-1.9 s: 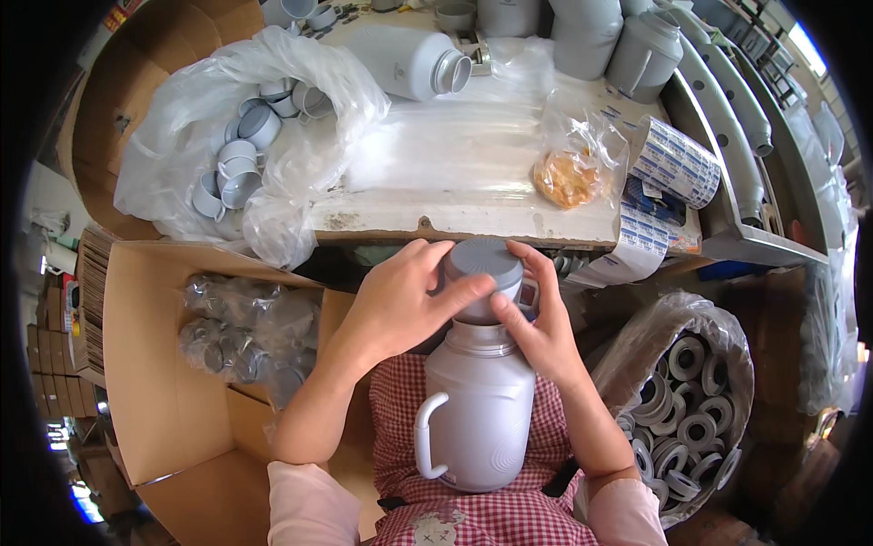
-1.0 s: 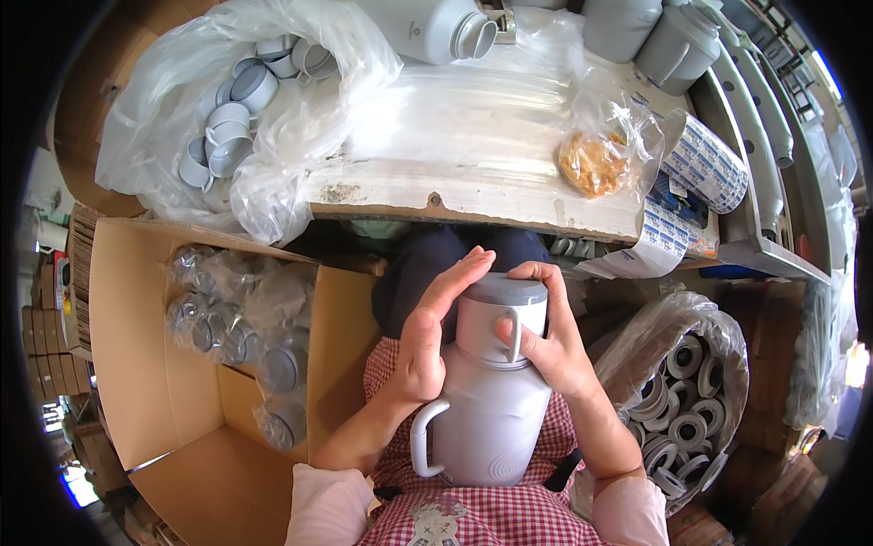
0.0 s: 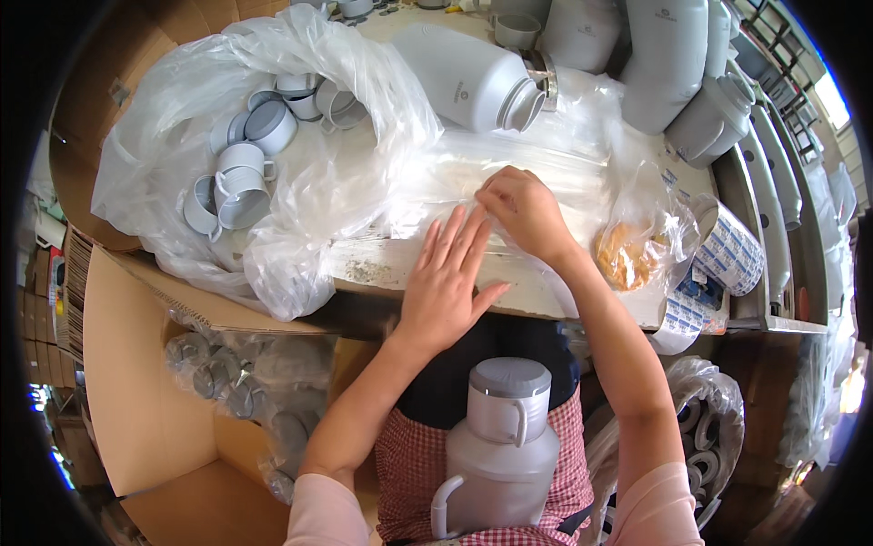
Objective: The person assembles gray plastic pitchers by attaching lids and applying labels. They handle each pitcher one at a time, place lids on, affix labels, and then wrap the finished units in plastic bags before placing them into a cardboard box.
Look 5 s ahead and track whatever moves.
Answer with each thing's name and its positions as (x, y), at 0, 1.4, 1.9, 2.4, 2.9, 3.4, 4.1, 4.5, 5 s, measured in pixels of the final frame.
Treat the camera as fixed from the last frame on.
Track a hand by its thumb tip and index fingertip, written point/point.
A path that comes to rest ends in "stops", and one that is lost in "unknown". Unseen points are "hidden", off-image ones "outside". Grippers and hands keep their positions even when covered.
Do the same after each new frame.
gray plastic pitcher: (499, 478) (499, 478) (341, 488) (245, 460) hidden hidden hidden hidden hidden
gray cup lid with handle: (509, 397) (509, 397) (268, 497) (213, 472) hidden hidden hidden hidden hidden
clear plastic bag: (498, 184) (506, 425) (388, 512) (225, 461) hidden hidden hidden hidden hidden
pastry in clear bag: (630, 253) (630, 253) (630, 253) (637, 241) (621, 247) (617, 245) (639, 508) (632, 450) (647, 246)
left hand: (499, 278)/(490, 223) outside (299, 540)/(296, 526) (265, 437)/(259, 433) (301, 438)/(303, 420) (606, 267)/(590, 230) (577, 536)/(577, 519) (601, 445)/(618, 404) (591, 279)/(595, 232)
right hand: (485, 194)/(490, 194) (544, 542)/(538, 536) (653, 351)/(653, 335) (667, 262)/(670, 237) (647, 268)/(658, 256) (634, 264)/(646, 251) (665, 533)/(657, 516) (663, 437)/(677, 414) (755, 292)/(776, 264)

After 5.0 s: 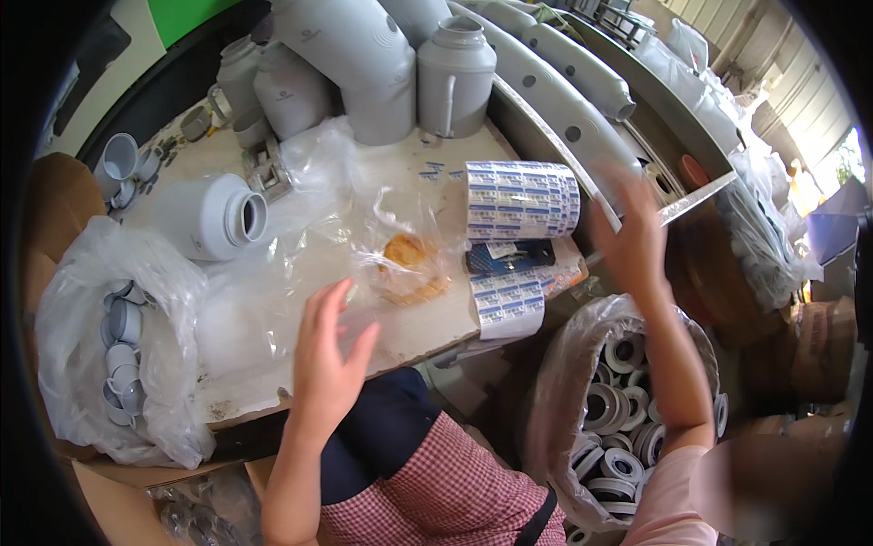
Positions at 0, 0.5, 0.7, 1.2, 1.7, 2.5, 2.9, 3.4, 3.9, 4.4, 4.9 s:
gray plastic pitcher: (607, 157) (616, 146) (703, 138) (372, 501) (385, 512) (385, 512) (385, 512) (403, 520) stops
small blue and white label: hidden hidden hidden hidden hidden (510, 305) (514, 433) (394, 500) (385, 514) (379, 510) (385, 497)
left hand: (370, 330)/(348, 289) (318, 482)/(303, 460) (318, 501)/(305, 485) outside/(275, 498) (410, 434)/(395, 413) (507, 315)/(498, 309) (316, 457)/(325, 443) (362, 521)/(351, 515) (369, 518)/(353, 515) (376, 518)/(356, 516) (375, 506)/(352, 511)
right hand: (592, 215)/(598, 171) (645, 180)/(666, 142) (701, 241)/(719, 199) (497, 495)/(483, 478) (540, 335)/(549, 302) (521, 319)/(526, 300) (534, 428)/(526, 428) (415, 494)/(410, 482) (396, 507)/(395, 501) (389, 508)/(390, 500) (388, 491)/(389, 454)

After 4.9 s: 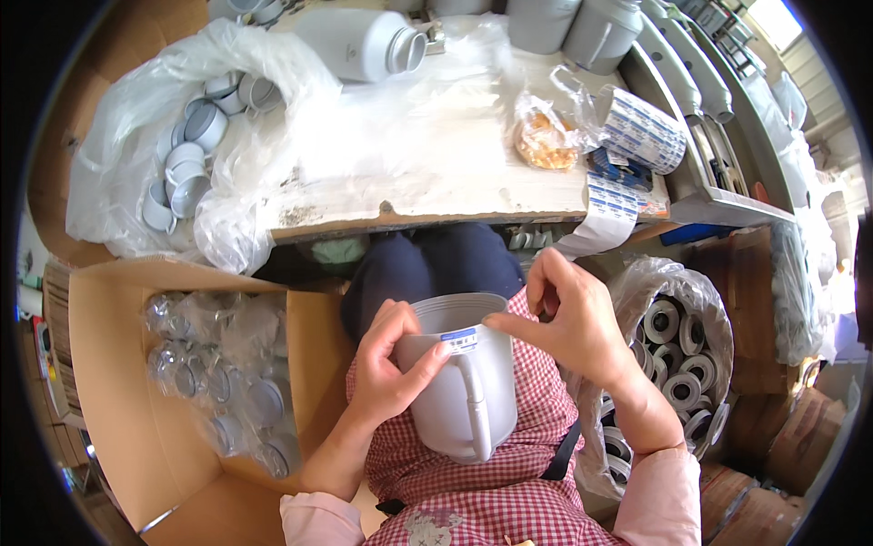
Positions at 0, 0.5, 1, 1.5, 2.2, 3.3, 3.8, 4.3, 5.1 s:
gray plastic pitcher: (461, 378) (454, 368) (447, 396) (440, 405) (398, 344) (452, 373) (453, 375) (459, 384) (471, 410)
small blue and white label: (460, 340) (498, 377) (533, 409) (527, 421) (466, 285) hidden hidden (464, 470) hidden
gray threaded base ring: hidden hidden (644, 377) (567, 286) (504, 324) hidden hidden hidden hidden
gray cup lid with handle: (186, 162) (186, 162) (186, 162) (186, 162) (186, 162) (186, 162) (203, 127) (507, 248) (466, 313)
left hand: (446, 348)/(414, 351) (407, 471)/(374, 393) (404, 339)/(386, 332) (370, 366)/(355, 379) (286, 324)/(316, 311) (256, 166)/(264, 155) (223, 142)/(218, 136) (415, 284)/(421, 251) (451, 323)/(447, 262)
right hand: (483, 319)/(501, 277) (558, 329)/(522, 342) (619, 365)/(638, 357) (573, 331)/(597, 301) (492, 408)/(520, 276) (447, 354)/(431, 300) (472, 315)/(458, 260) (536, 251)/(513, 228) (489, 281)/(478, 272)

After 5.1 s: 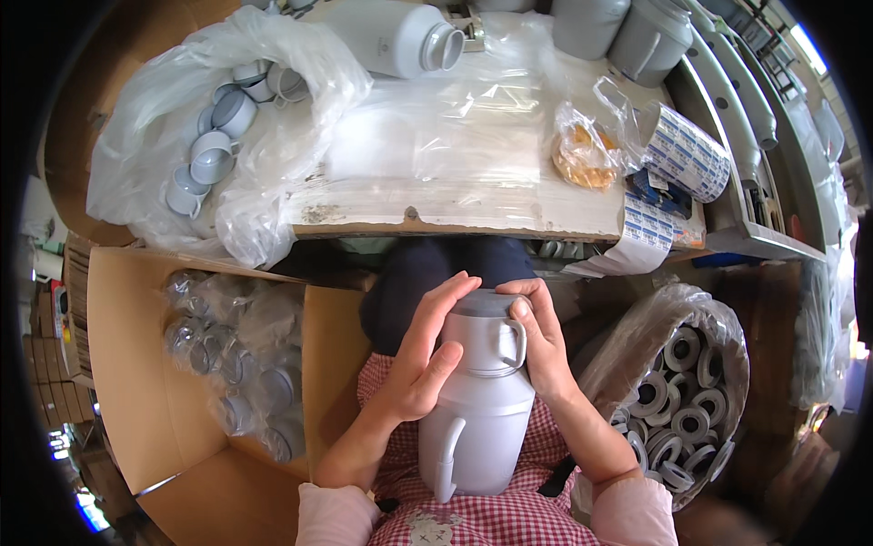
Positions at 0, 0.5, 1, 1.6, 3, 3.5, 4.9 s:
gray plastic pitcher: (476, 426) (468, 424) (466, 427) (469, 441) (463, 422) (463, 422) (215, 408)
gray cup lid with handle: (483, 332) (467, 329) (458, 327) (460, 354) (448, 324) (448, 324) hidden
clear plastic bag: hidden hidden hidden hidden (454, 205) (494, 382) (217, 404)
left hand: (465, 346)/(469, 280) (459, 332)/(458, 277) (444, 321)/(446, 273) (454, 357)/(448, 322) (359, 251)/(368, 280) (399, 482)/(410, 473) (204, 387)/(203, 379)
right hand: (511, 303)/(500, 290) (494, 299)/(473, 290) (486, 297)/(465, 288) (479, 332)/(468, 315) (494, 257)/(507, 260) (549, 501)/(541, 496) (553, 365)/(549, 385)

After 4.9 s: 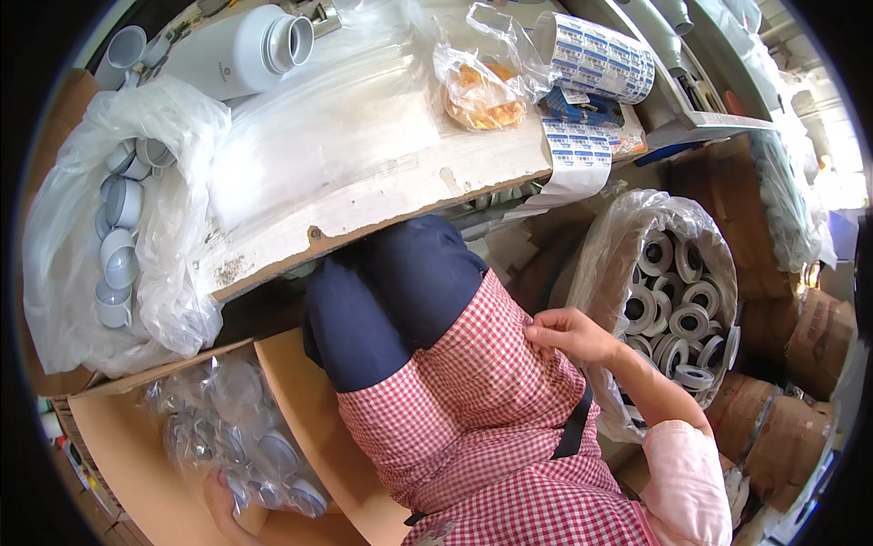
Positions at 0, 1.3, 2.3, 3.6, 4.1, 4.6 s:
small torn cardboard box: hidden hidden (475, 247) (312, 225) (287, 172) (287, 172)
flat rusty brown file: hidden hidden hidden (361, 295) (333, 292) (142, 237)
slim metal blade tool: hidden hidden hidden (299, 220) (280, 169) (280, 169)
left hand: (219, 474)/(215, 467) (393, 397)/(391, 393) (413, 298)/(386, 274) (203, 163)/(197, 161) (275, 262)/(282, 229) (191, 197)/(198, 158)
right hand: (528, 326)/(532, 346) (521, 241)/(521, 234) (514, 294)/(507, 284) (533, 396)/(502, 344) (593, 240)/(578, 244) (582, 250)/(571, 249)

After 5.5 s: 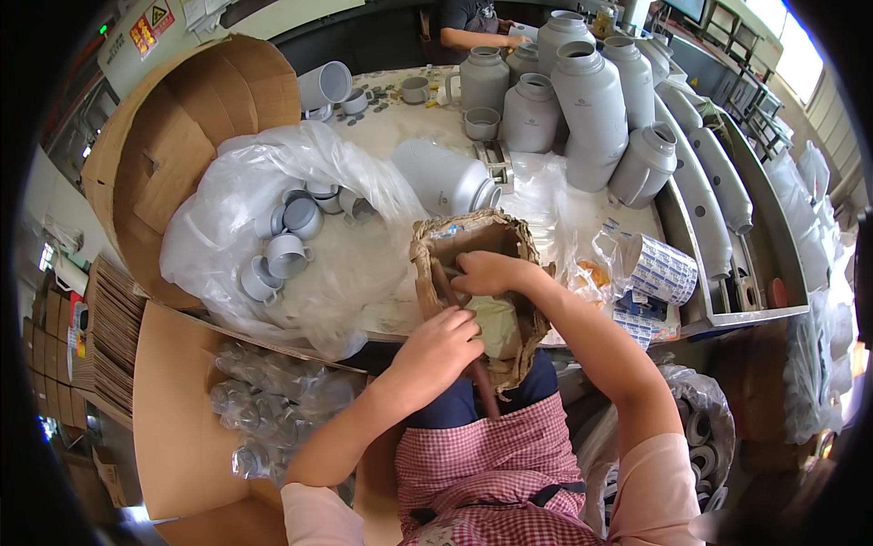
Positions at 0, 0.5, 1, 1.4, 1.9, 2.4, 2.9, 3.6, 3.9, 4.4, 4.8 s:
small torn cardboard box: (480, 293) (480, 293) (480, 293) (480, 293) (480, 293) (480, 293) (480, 293) (444, 285) (502, 246) (639, 223) (625, 239)
flat rusty brown file: (468, 348) (455, 357) (455, 357) (455, 357) (455, 357) (455, 357) (455, 357) (417, 336) (424, 308) (624, 263) (614, 270)
slim metal blade tool: (454, 270) (529, 252) (708, 343) (686, 315) (677, 315) (693, 388) (698, 455) (670, 464) (657, 468) (649, 482) (672, 457)
roll of blue and white labels: (662, 269) (662, 269) (662, 269) (662, 270) (657, 267) (669, 304) (717, 382) (666, 391) (671, 403) (667, 418) (683, 396)
blue and black flat tool: (641, 307) (641, 307) (641, 307) (641, 307) (641, 308) (625, 350) (645, 306) stops
left hand: (464, 357)/(475, 348) (449, 335)/(469, 328) (414, 290)/(388, 250) (492, 316)/(488, 280) (624, 321)/(630, 297) (609, 363)/(614, 332) (632, 320)/(631, 298) (411, 298)/(403, 306) (447, 243)/(443, 248) (614, 219)/(605, 229) (603, 234)/(595, 242)
right hand: (453, 286)/(464, 276) (536, 279)/(531, 269) (707, 308)/(701, 314) (674, 284)/(672, 292) (668, 281)/(667, 286) (684, 327)/(680, 327) (734, 421)/(729, 420) (691, 416)/(681, 410) (689, 428)/(679, 423) (678, 441)/(671, 434) (695, 420)/(687, 418)

